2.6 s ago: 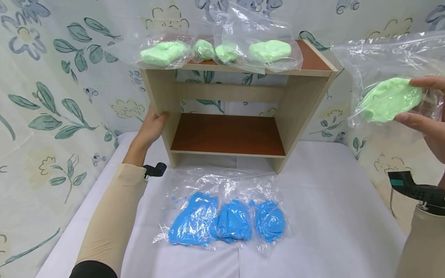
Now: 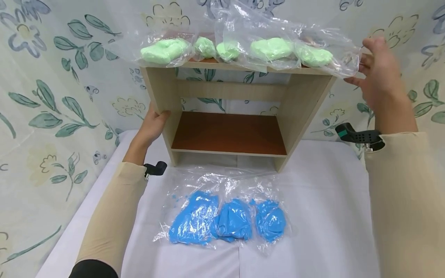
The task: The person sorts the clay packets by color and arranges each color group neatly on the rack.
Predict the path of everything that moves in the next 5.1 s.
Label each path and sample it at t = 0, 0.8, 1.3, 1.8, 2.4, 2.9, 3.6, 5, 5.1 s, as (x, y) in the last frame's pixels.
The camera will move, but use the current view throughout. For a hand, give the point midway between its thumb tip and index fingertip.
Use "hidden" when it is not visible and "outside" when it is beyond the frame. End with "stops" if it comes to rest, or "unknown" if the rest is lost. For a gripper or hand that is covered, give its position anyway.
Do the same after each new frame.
blue clay packet: (270, 220) (270, 220) (270, 220) (270, 220) (269, 218) (269, 216) (268, 212) (260, 189) (258, 185)

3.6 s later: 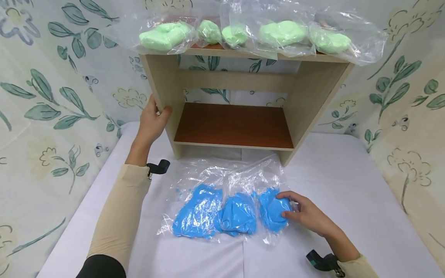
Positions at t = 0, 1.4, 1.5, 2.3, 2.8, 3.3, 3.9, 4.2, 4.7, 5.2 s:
blue clay packet: (274, 209) (267, 185) (264, 182) (234, 138) (219, 125) (204, 122) (196, 125) (194, 126) (195, 127) (191, 127)
right hand: (281, 207) (278, 185) (275, 181) (245, 137) (230, 122) (214, 119) (203, 122) (202, 123) (203, 131) (201, 132)

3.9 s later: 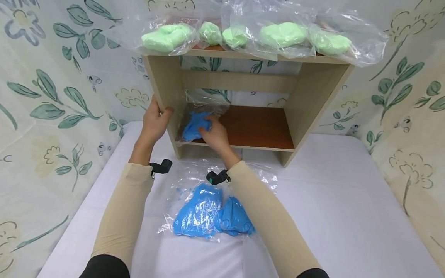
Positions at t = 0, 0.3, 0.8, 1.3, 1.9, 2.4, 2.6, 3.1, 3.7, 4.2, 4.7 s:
right hand: (205, 122) (203, 123) (204, 131) (202, 132) (208, 131) (233, 170) (245, 190) (258, 207) (266, 206) (266, 211) (269, 201)

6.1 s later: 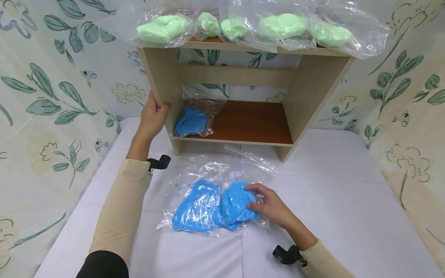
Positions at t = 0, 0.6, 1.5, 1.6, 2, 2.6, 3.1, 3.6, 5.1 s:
blue clay packet: (239, 202) (245, 191) (239, 143) (234, 136) (224, 121) (221, 124) stops
right hand: (249, 198) (258, 188) (255, 141) (251, 133) (238, 114) (231, 118) (232, 118) (234, 117) (238, 187)

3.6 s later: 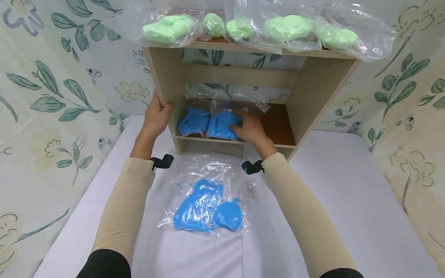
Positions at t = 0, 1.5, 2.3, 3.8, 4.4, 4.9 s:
small blue clay packet: (229, 215) (229, 215) (229, 214) (239, 213) (241, 206) (241, 210)
right hand: (237, 118) (239, 188) (240, 206) (261, 198) (251, 194) (246, 203)

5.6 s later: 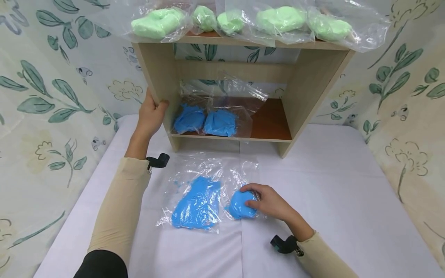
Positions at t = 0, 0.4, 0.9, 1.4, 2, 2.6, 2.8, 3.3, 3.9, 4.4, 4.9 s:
small blue clay packet: (243, 204) (250, 199) (260, 188) (270, 168) (260, 123) (259, 112) (252, 128) (245, 129) (252, 131) stops
right hand: (246, 199) (253, 194) (265, 183) (277, 164) (269, 119) (265, 109) (258, 119) (250, 122) (255, 122) (256, 124) (260, 124)

